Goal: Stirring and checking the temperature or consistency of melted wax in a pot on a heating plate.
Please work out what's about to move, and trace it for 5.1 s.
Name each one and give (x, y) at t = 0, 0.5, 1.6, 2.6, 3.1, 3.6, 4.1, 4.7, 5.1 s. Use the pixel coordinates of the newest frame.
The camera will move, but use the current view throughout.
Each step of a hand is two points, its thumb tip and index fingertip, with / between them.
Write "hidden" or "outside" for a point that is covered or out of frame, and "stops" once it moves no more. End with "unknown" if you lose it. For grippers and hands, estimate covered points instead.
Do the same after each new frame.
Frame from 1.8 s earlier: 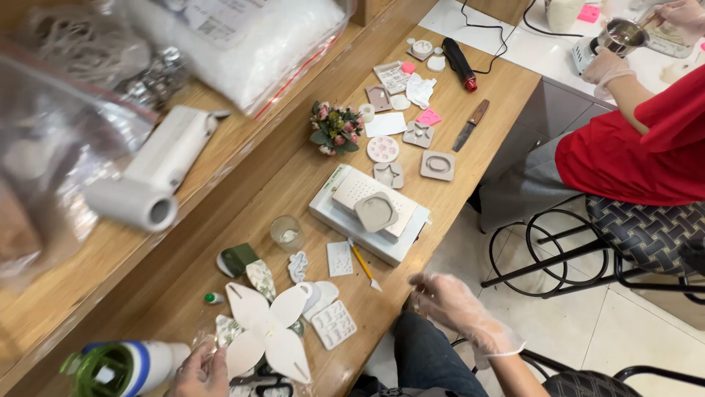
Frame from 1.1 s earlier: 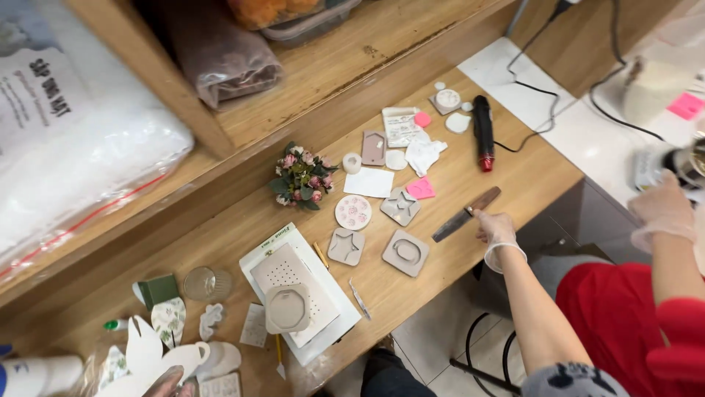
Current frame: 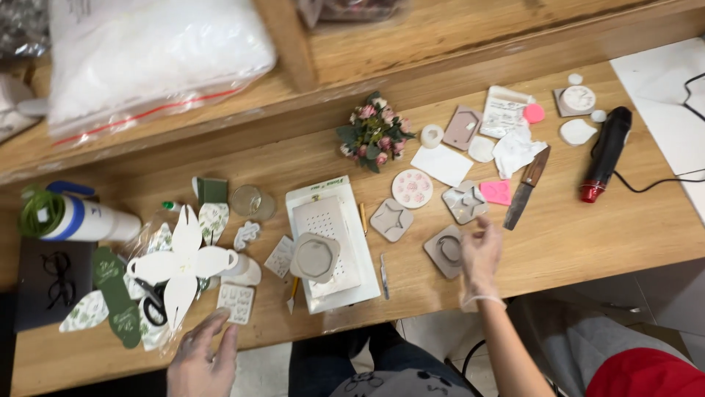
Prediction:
grey hexagon silicone mold: (314, 257) (314, 257) (318, 252) (321, 212) (328, 211) stops
left hand: (232, 333)/(223, 319) (234, 333)/(227, 317) (308, 263)/(286, 248) (304, 235)/(295, 229) (254, 307)/(253, 299) (252, 318)/(255, 310) (267, 304)/(270, 298) (304, 252)/(308, 245) (334, 241)/(338, 234)
right hand: (464, 232)/(476, 217) (437, 254)/(439, 241) (401, 276)/(399, 268) (428, 282)/(427, 273) (395, 208)/(389, 180) (376, 152)/(382, 125) (439, 252)/(453, 228) (494, 308)/(512, 290) (507, 349)/(522, 331)

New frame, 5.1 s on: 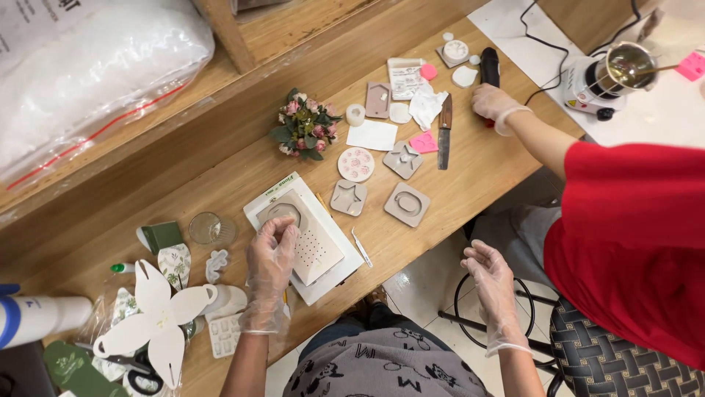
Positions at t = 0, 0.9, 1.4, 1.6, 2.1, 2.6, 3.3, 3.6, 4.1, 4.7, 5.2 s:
white hot plate with steel wax pot: (609, 77) (609, 77) (609, 77) (609, 77) (609, 77) (609, 77) (609, 77) (605, 82) (597, 89) (558, 92) (508, 117)
left hand: (293, 229)/(295, 222) (318, 222)/(320, 211) (340, 205)/(342, 193) (357, 201)/(356, 191) (430, 177)/(429, 169) (433, 174)/(429, 169) (545, 87)/(530, 99) (565, 69)/(554, 86) (559, 74)/(551, 93) (519, 83)/(521, 98) (475, 105)/(476, 118)
right hand: (469, 263)/(475, 245) (475, 284)/(476, 269) (481, 258)/(481, 247) (504, 225)/(501, 216) (543, 173)/(537, 167) (611, 143)/(612, 140) (661, 107)/(637, 105) (655, 94)/(622, 94) (647, 94)/(622, 105) (616, 97)/(581, 105) (561, 120)/(529, 129)

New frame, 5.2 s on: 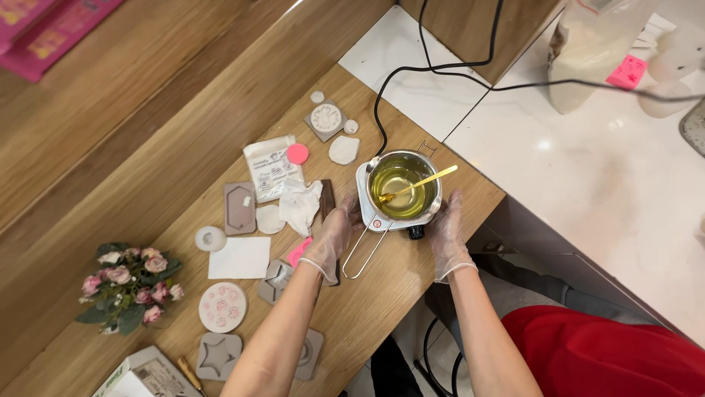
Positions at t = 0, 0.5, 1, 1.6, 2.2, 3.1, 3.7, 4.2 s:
white hot plate with steel wax pot: (399, 191) (391, 202) (391, 205) (391, 204) (376, 207) stops
left hand: (353, 186)/(365, 191) (341, 206)/(347, 214) (277, 317)/(307, 306) outside/(242, 375) outside outside outside outside
right hand: (463, 191)/(433, 193) (413, 238)/(418, 234) (400, 247)/(415, 244) (398, 250)/(412, 247) (370, 325)/(377, 312) outside outside outside

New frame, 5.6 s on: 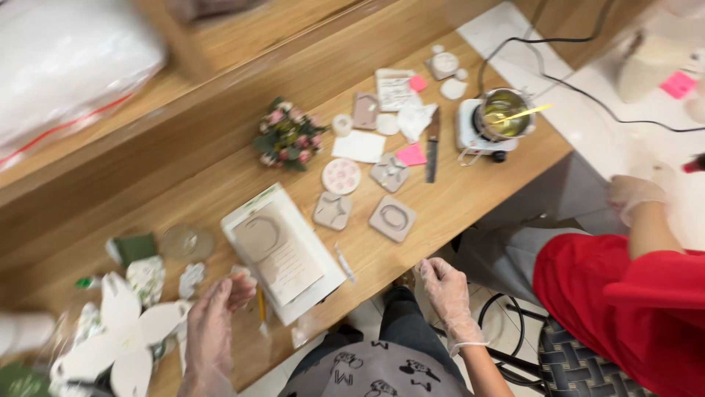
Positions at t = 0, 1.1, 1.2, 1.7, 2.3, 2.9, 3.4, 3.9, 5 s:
gold stirring spoon: (518, 115) (518, 115) (518, 115) (513, 120) (531, 121) (519, 126) (539, 120) (534, 126) (521, 124)
left hand: (226, 284)/(243, 276) (344, 219)/(351, 218) (345, 218)/(351, 217) (341, 218)/(347, 217) (335, 225)/(341, 224) (337, 224)/(343, 221) (335, 228)/(341, 226) (334, 231)/(341, 228) (341, 231)/(346, 227)
right hand: (425, 265)/(424, 274) (582, 91)/(585, 93) (565, 91)/(571, 91) (537, 112)/(537, 106) (553, 123)/(552, 115) (547, 130)/(541, 121) (555, 127)/(553, 116) (548, 129)/(543, 121) (541, 134)/(538, 125)

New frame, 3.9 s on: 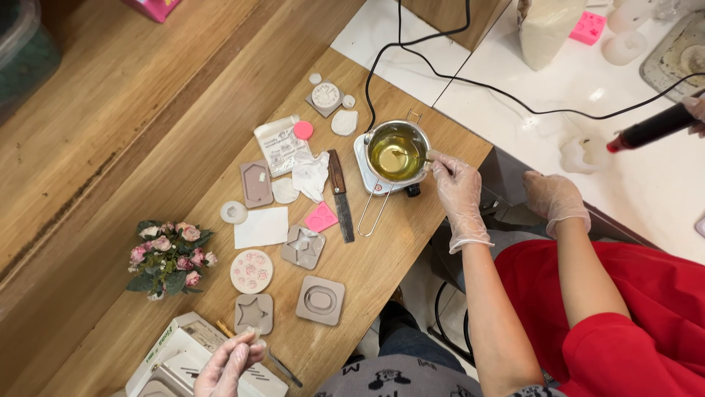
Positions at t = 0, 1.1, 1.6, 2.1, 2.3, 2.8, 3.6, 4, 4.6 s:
gold stirring spoon: (425, 160) (409, 164) (407, 164) (408, 166) (411, 168) (418, 160) (418, 168) (422, 157) (417, 163)
right hand: (437, 167)/(430, 156) (429, 179)/(423, 168) (428, 177)/(421, 167) (429, 177)/(425, 166) (432, 175)/(427, 164) (428, 168)/(424, 154) (438, 176)/(429, 167) (442, 165)/(438, 154) (446, 171)/(442, 159)

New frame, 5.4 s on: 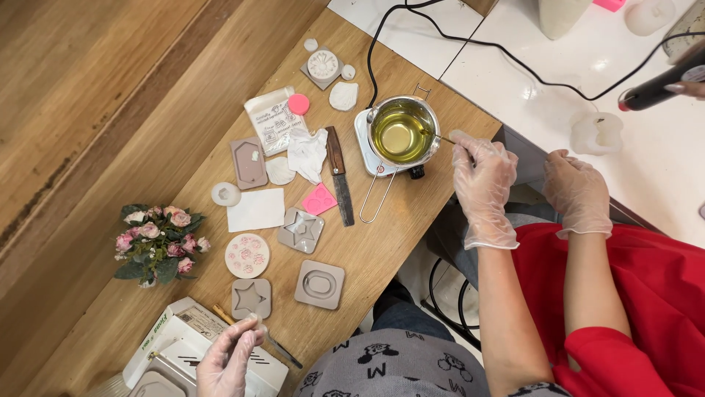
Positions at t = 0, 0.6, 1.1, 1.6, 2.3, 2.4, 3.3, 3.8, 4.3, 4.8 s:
gold stirring spoon: (433, 135) (436, 140) (433, 144) (429, 143) (423, 142) (423, 143) (407, 142) (418, 138) (409, 144) (409, 144)
left hand: (249, 340)/(254, 324) (248, 339)/(252, 324) (247, 339)/(251, 324) (248, 337)/(251, 323) (250, 338)/(252, 323) (250, 338)/(252, 323) (252, 341)/(255, 325) (256, 356)/(257, 339) (257, 365)/(260, 348) (235, 375)/(240, 359)
right hand: (458, 149)/(452, 136) (458, 149)/(451, 138) (464, 150)/(457, 140) (468, 150)/(459, 140) (456, 153)/(449, 141) (452, 153)/(446, 141) (439, 153)/(431, 142) (439, 166)/(432, 151) (445, 182)/(454, 144) (383, 261)/(393, 228)

